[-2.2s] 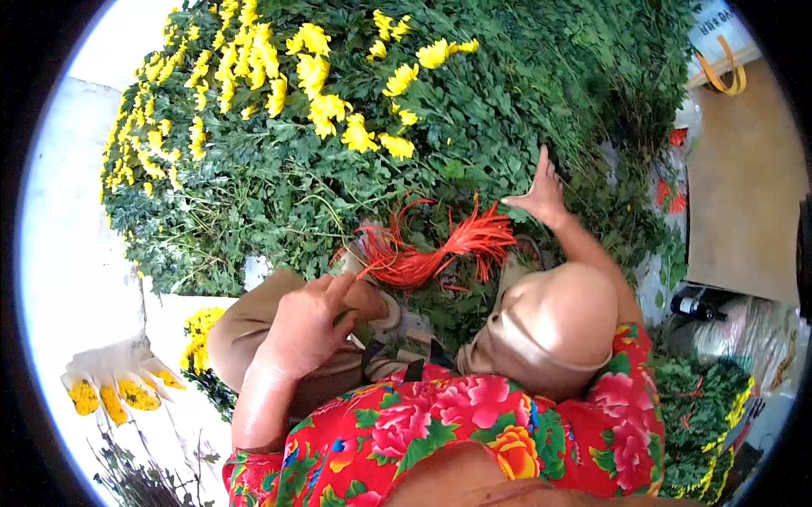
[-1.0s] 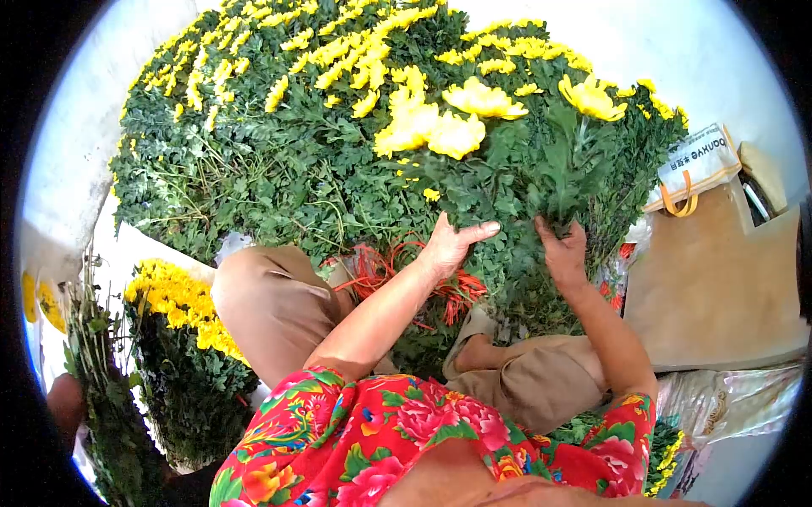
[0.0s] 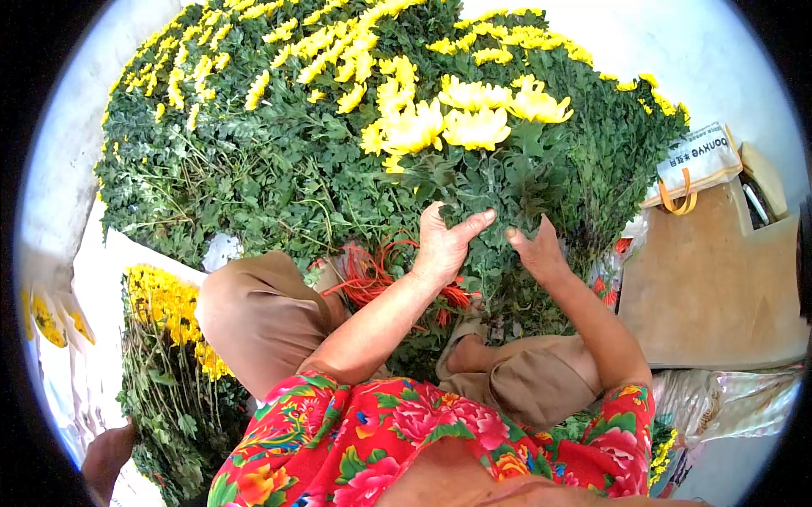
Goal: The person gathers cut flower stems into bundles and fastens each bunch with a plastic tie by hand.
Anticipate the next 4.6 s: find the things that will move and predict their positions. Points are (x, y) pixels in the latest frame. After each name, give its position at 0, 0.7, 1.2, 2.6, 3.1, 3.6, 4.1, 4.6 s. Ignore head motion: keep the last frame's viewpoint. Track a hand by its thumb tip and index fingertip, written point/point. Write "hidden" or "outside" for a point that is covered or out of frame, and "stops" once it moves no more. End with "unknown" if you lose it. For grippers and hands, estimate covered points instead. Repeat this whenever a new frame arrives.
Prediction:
bunch of yellow chrysanthemums: (488, 190) (496, 184) (488, 177) (500, 180) (503, 182) (523, 179) (560, 182) (502, 159)
left hand: (490, 215)/(487, 202) (477, 210)/(471, 193) (477, 206)/(468, 189) (460, 174)/(481, 196) (472, 186)/(488, 202) (431, 149)/(467, 166) (390, 136)/(413, 143) (460, 175)/(477, 185)
right hand: (499, 232)/(512, 214) (518, 216)/(521, 201) (518, 204)/(516, 203) (499, 241)/(505, 208) (494, 249)/(503, 203) (522, 241)/(524, 208) (552, 216)/(552, 190) (504, 222)/(508, 185)

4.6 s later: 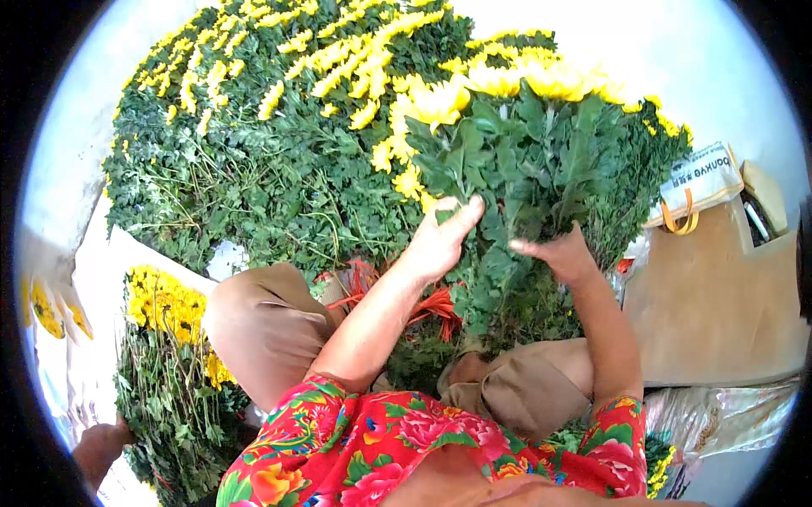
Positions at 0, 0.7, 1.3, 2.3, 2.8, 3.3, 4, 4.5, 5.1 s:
bunch of yellow chrysanthemums: (514, 184) (420, 170) (428, 265) (419, 231) (422, 237) (427, 236) (418, 233) stops
left hand: (474, 198)/(489, 208) (457, 219)/(452, 191) (421, 239)/(427, 235) (429, 221)/(429, 219) (423, 218)/(426, 217) (426, 221)/(427, 219) (421, 224)/(423, 223) stops
right hand: (514, 245)/(518, 208) (451, 253)/(441, 219) (488, 289)/(485, 266) (539, 227)/(545, 222) (515, 230)/(529, 224) (508, 204)/(519, 183) (524, 209)/(529, 195) (526, 187)/(540, 184) (536, 208)/(536, 196)

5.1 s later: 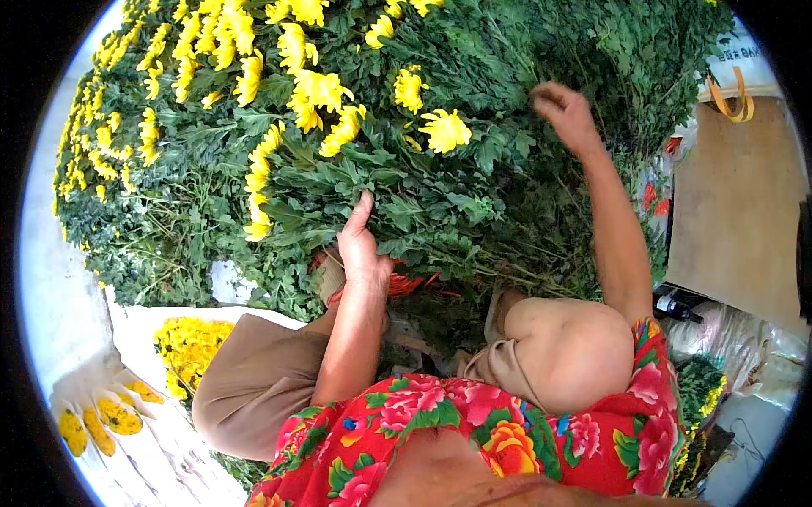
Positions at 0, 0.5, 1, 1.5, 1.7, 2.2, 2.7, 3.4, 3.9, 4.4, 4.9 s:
bunch of yellow chrysanthemums: (374, 209) (358, 204) (346, 212) (356, 215) (361, 211) (370, 200) (368, 204) (361, 212) (364, 212) (374, 192) (353, 206)
left hand: (367, 196)/(371, 185) (368, 190)/(378, 180) (334, 212)/(371, 179) (358, 201)/(370, 183) (346, 201)/(366, 184) (360, 208)/(376, 182) (361, 204)/(370, 181) (361, 201)/(373, 181) (364, 205)/(371, 183) (398, 233)/(382, 196) (384, 218)/(392, 199)
right hand: (536, 109)/(533, 89) (574, 109)/(567, 73) (430, 239)/(389, 206) (430, 217)/(417, 197) (485, 131)/(486, 111) (493, 113)/(500, 82) (491, 144)/(504, 111) (472, 138)/(471, 101) (511, 138)/(521, 105) (455, 228)/(441, 197) (448, 247)/(434, 229)

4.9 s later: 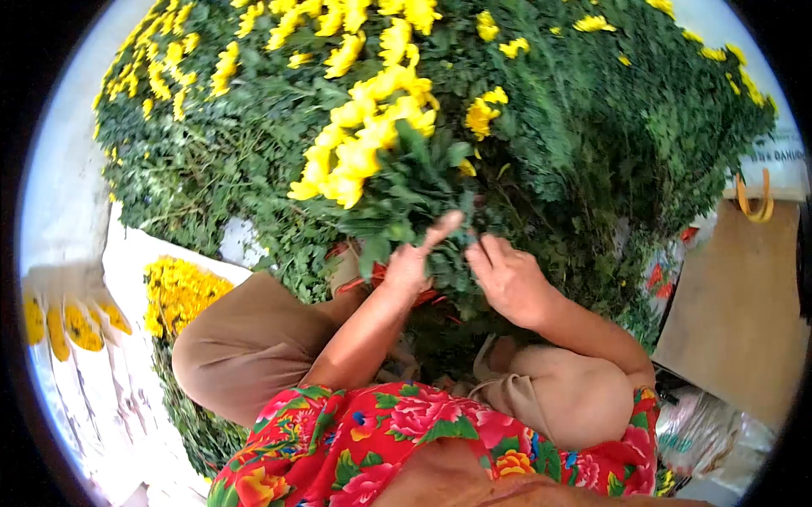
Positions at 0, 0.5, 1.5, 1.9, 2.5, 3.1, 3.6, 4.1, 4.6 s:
bunch of yellow chrysanthemums: (412, 203) (413, 210) (432, 200) (410, 201) (405, 198) (423, 208) (419, 214) (425, 209) (442, 194)
left hand: (439, 223)/(449, 210) (431, 203)/(448, 199) (454, 240)/(460, 213) (425, 203)/(446, 198) (419, 199)/(433, 191) (432, 222)/(456, 216) (415, 220)/(428, 207) (421, 217)/(436, 204) (447, 223)/(465, 223)
right hand: (488, 267)/(482, 247) (558, 154)/(571, 134) (496, 252)/(481, 208) (489, 244)/(487, 201) (557, 207)/(570, 169) (496, 279)/(465, 247) (540, 172)/(546, 154) (572, 160)/(579, 146) (524, 246)/(531, 199)

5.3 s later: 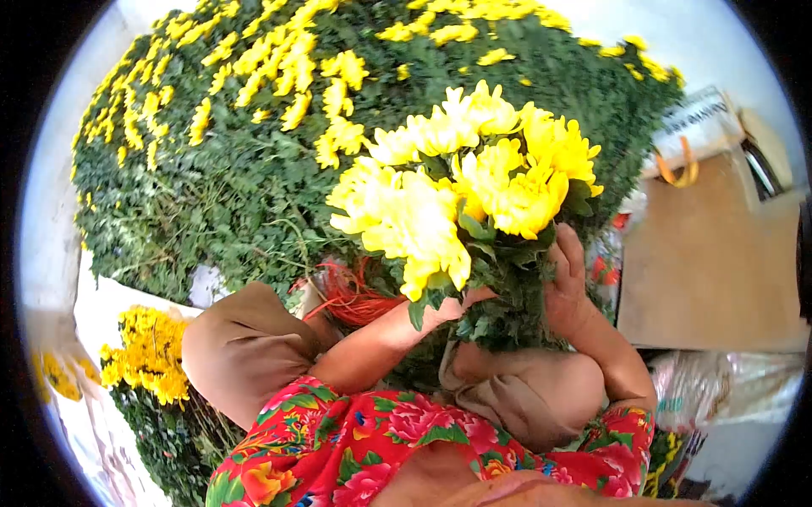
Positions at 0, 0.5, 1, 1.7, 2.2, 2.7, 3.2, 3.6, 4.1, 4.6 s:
bunch of yellow chrysanthemums: (482, 241) (607, 322) (716, 413) (643, 503) (469, 340) (384, 315) (397, 325) (389, 323) (381, 324) (409, 344)
red plastic tie: hidden hidden (639, 490) (327, 424) (228, 353) (199, 347) (195, 349) (194, 346) (69, 376) outside
thin leafy sprig: hidden hidden hidden hidden hidden hidden (208, 464) (215, 382) (71, 391) hidden
left hand: (509, 286)/(521, 245) (597, 372)/(633, 334) unknown
right hand: (542, 276)/(540, 244) (566, 383)/(581, 345) unknown

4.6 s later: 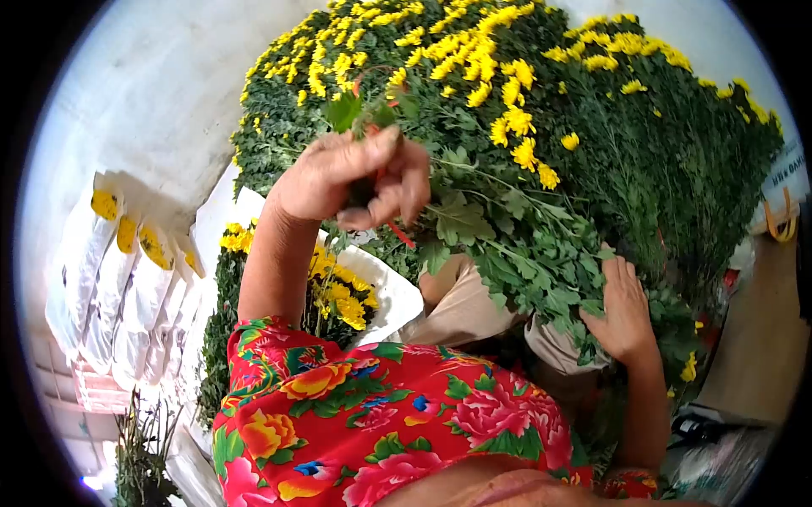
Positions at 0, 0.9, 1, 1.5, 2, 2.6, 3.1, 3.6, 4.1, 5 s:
bunch of yellow chrysanthemums: (533, 253) (546, 263) (534, 262) (564, 276) (531, 263) (560, 281) (579, 291) (587, 292) (630, 223) (579, 292)
red plastic tie: (378, 152) (541, 382) (469, 463) outside outside outside outside outside (668, 334) (594, 281)
thin leafy sprig: (353, 127) (514, 300) (512, 363) (457, 230) (233, 78) hidden hidden hidden hidden hidden
left hand: (389, 126)/(407, 213) (549, 297)/(555, 260) (557, 343)/(577, 308) (467, 280)/(526, 196) (254, 59)/(250, 66) (560, 280)/(625, 200) (560, 272)/(585, 244) (551, 283)/(581, 253) (589, 242)/(608, 225) (561, 302)/(574, 267)
right hand: (589, 314)/(609, 253) (582, 317)/(607, 255) (581, 319)/(604, 259) (580, 308)/(605, 262) (579, 304)/(604, 259) (585, 303)/(603, 254) (596, 302)/(628, 240) outside/(569, 479) (678, 360)/(674, 368) (603, 275)/(610, 281)

